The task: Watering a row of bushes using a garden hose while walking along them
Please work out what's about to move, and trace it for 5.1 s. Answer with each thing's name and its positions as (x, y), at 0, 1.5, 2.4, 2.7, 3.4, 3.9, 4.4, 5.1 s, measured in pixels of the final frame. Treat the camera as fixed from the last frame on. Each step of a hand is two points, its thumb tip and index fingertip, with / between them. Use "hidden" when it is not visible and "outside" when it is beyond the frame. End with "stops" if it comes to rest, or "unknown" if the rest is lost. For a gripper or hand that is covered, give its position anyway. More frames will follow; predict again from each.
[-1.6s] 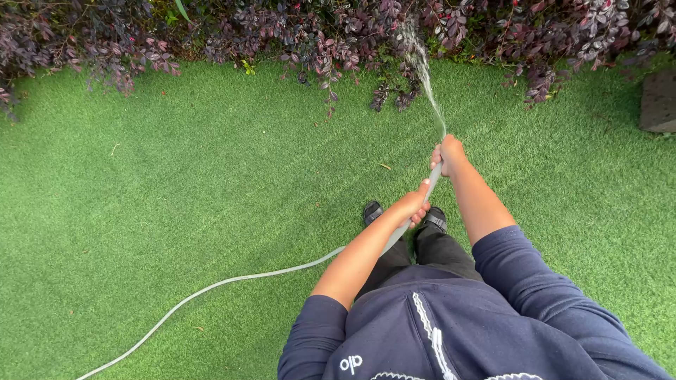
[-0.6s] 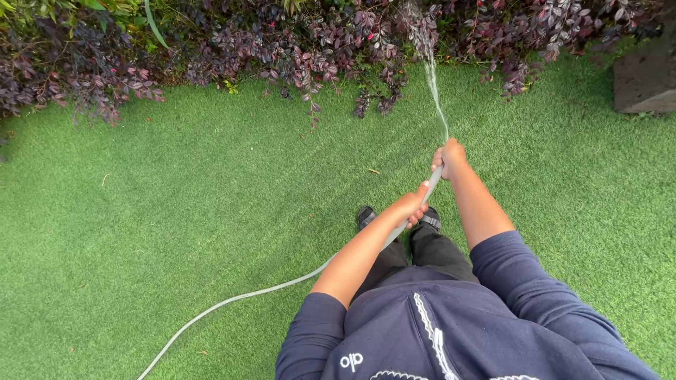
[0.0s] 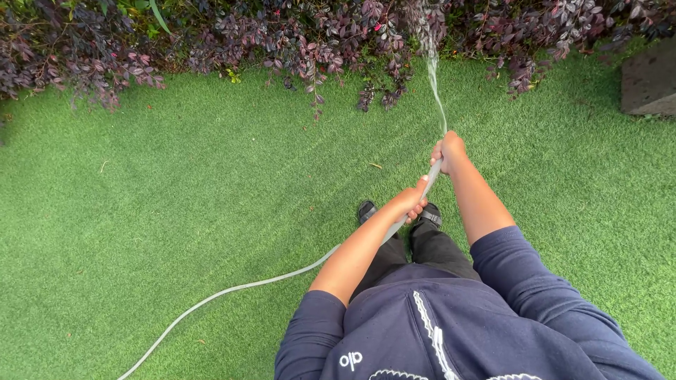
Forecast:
pale grey garden hose: (432, 177) (373, 171) (350, 170) (333, 173) (279, 165) (217, 134) (135, 92) (109, 120)
left hand: (424, 177)/(423, 204) (364, 176)/(380, 201) (340, 177)/(353, 200) (319, 182)/(339, 202) (270, 175)/(293, 193) (204, 140)/(231, 155) (120, 96)/(148, 110) (86, 122)/(110, 137)
right hand: (453, 134)/(442, 144) (372, 122)/(365, 135) (347, 128)/(343, 138) (326, 127)/(323, 139) (262, 119)/(261, 133) (197, 92)/(197, 105) (113, 56)/(115, 69) (104, 83)/(103, 96)

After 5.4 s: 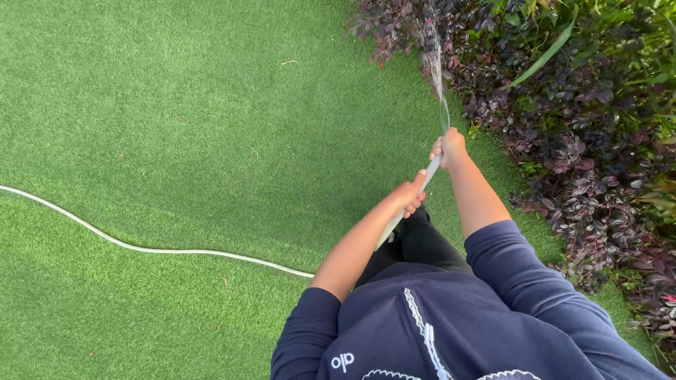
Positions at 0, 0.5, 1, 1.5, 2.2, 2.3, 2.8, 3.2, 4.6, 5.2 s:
pale grey garden hose: (431, 171) (435, 132) (450, 82) (435, 68) outside outside outside outside outside outside
left hand: (423, 172)/(422, 199) (428, 131)/(426, 157) (444, 75)/(443, 100) (430, 58)/(427, 85) outside/(305, 9) outside/(298, 7) outside outside outside outside
right hand: (452, 131)/(439, 140) (455, 99)/(442, 107) (473, 49)/(459, 57) (457, 37)/(443, 45) outside outside outside outside outside outside

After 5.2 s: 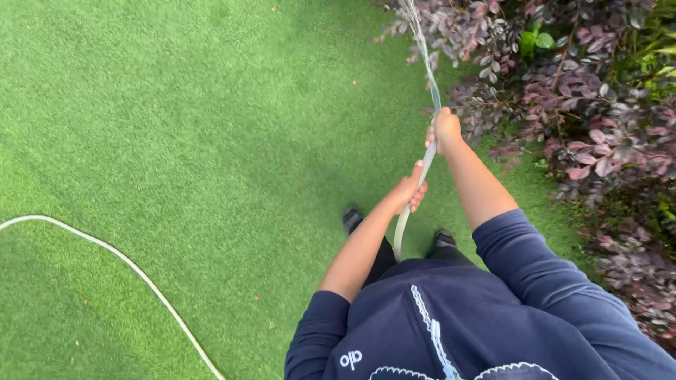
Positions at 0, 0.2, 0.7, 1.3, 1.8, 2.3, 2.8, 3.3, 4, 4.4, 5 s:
pale grey garden hose: (427, 161) (380, 155) (347, 139) (386, 80) (352, 70) (273, 52) (277, 19) outside (256, 17) (222, 12) (273, 29)
left hand: (419, 162)/(423, 190) (371, 154)/(374, 182) (334, 138)/(339, 164) (375, 72)/(374, 101) (341, 61)/(341, 88) (254, 41)/(255, 67) (261, 9)/(260, 35) outside (242, 3)/(232, 27) outside/(196, 18) (260, 18)/(248, 38)
right hand: (445, 111)/(435, 122) (401, 107)/(389, 118) (366, 94)/(355, 105) (413, 44)/(400, 54) (377, 33)/(365, 42) (301, 17)/(291, 27) outside outside outside/(287, 2) outside (314, 16)/(302, 18)

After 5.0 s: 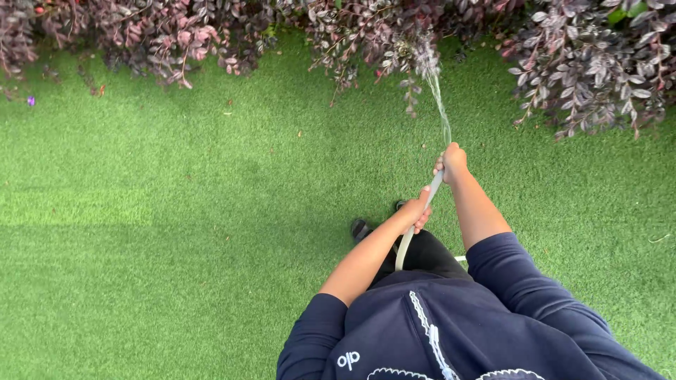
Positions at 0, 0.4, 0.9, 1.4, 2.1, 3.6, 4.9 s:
pale grey garden hose: (434, 186) (416, 169) (308, 182) (241, 188) (195, 106) (54, 130) outside
left hand: (429, 189)/(429, 214) (411, 171)/(415, 197) (296, 186)/(309, 209) (229, 193)/(247, 214) (181, 110)/(200, 128) (38, 134)/(58, 147) outside
right hand: (455, 145)/(443, 154) (431, 125)/(420, 135) (310, 134)/(303, 147) (237, 139)/(234, 153) (188, 63)/(186, 77) (38, 91)/(39, 104) outside

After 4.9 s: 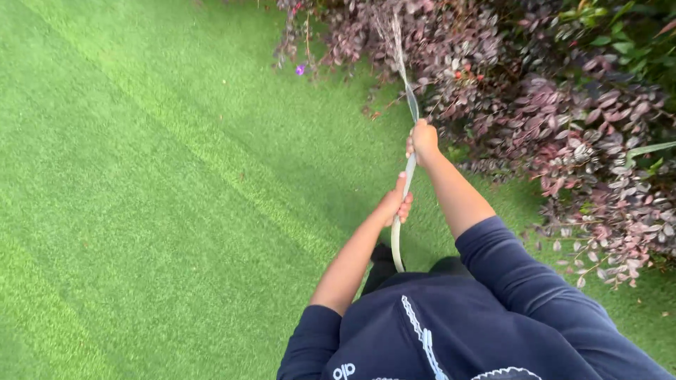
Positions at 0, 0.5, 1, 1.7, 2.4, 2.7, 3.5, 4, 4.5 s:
pale grey garden hose: (409, 173) (350, 157) (319, 94) (313, 56) (226, 39) (208, 34) outside outside outside
left hand: (401, 174)/(409, 201) (342, 158)/(352, 183) (310, 94)/(323, 116) (302, 50)/(313, 73) (210, 33)/(220, 56) (195, 31)/(206, 51) outside outside outside/(143, 9)
right hand: (421, 122)/(411, 134) (358, 107)/(348, 119) (318, 50)/(313, 63) (321, 15)/(312, 26) outside/(229, 9) outside/(207, 6) outside outside outside

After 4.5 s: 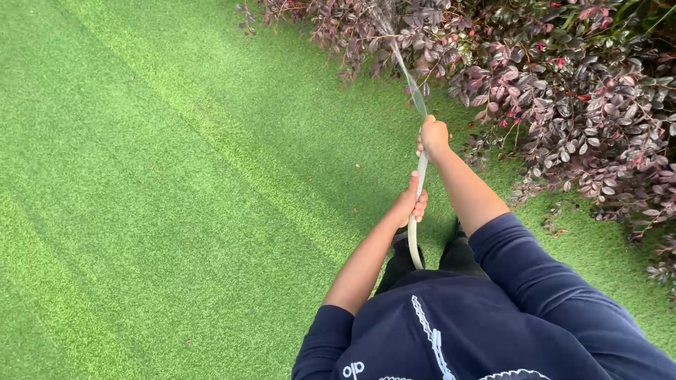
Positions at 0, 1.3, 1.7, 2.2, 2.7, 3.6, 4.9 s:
pale grey garden hose: (421, 171) (560, 190) (531, 187) (442, 179) (428, 186) (500, 251) (298, 154)
left hand: (413, 172)/(423, 199) (556, 190)/(551, 221) (528, 188)/(528, 217) (434, 179)/(438, 208) (417, 185)/(417, 214) (493, 250)/(472, 271) (284, 152)/(292, 178)
right hand: (428, 119)/(419, 132) (589, 144)/(574, 151) (551, 138)/(541, 148) (466, 127)/(452, 137) (462, 138)/(445, 147) (557, 231)/(537, 228) (313, 102)/(303, 116)

